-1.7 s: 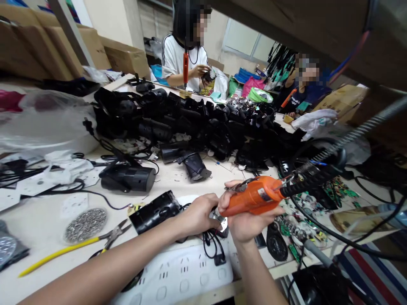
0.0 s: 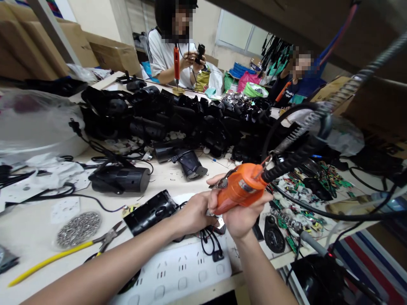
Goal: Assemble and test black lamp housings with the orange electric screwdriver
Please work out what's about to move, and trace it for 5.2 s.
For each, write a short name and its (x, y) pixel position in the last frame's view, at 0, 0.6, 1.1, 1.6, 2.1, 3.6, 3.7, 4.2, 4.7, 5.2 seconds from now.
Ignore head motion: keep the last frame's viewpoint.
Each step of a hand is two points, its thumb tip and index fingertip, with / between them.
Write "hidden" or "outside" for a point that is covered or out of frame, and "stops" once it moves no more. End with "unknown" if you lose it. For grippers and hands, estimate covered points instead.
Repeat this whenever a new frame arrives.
orange electric screwdriver: (240, 188) (238, 186) (239, 186) (240, 181) (263, 196) (258, 189) (258, 189) (247, 190) (239, 183) (275, 211)
right hand: (265, 191)/(210, 190) (265, 187)/(215, 190) (264, 188)/(216, 191) (269, 180)/(218, 181) (298, 202)/(236, 190) (281, 187)/(229, 191) (289, 187)/(232, 187) (277, 192)/(218, 185) (266, 181)/(215, 188) (325, 226)/(238, 199)

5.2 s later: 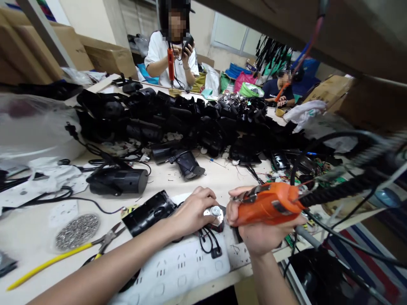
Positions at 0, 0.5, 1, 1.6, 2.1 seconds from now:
orange electric screwdriver: (267, 204) (272, 209) (265, 197) (258, 185) (247, 195)
white LED board: (215, 215) (207, 197) (198, 202) (198, 204) (211, 206)
small black rectangular housing: (218, 225) (218, 225) (214, 217) stops
left hand: (217, 218)/(221, 212) (209, 202)/(211, 190) (193, 208)/(200, 190) (194, 210)/(202, 192) (210, 211)/(212, 195)
right hand: (313, 216)/(233, 195) (308, 218)/(243, 197) (300, 209)/(243, 186) (287, 191)/(245, 173) (224, 206)/(236, 190)

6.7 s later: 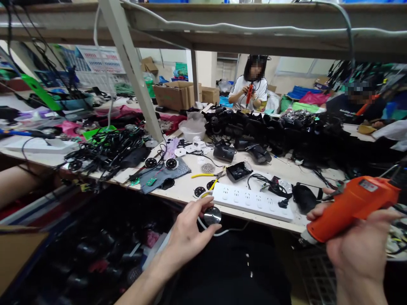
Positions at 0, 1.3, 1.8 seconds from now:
orange electric screwdriver: (353, 206) (341, 170) (351, 173)
black perforated lens disc: (212, 216) (270, 204) (264, 206)
left hand: (216, 224)/(212, 199) (269, 199)/(271, 204) (262, 201)/(264, 203)
right hand: outside/(338, 199) (382, 176)/(317, 164) (397, 181)/(321, 166)

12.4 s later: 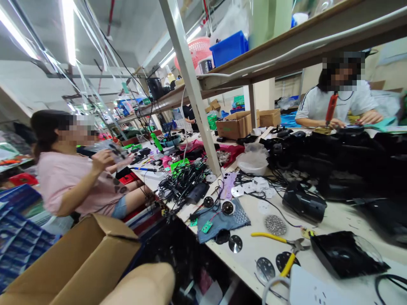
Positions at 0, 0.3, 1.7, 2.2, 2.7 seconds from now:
clear plastic bag of rings and discs: (118, 153) (118, 153) (277, 198) (302, 224) (337, 262)

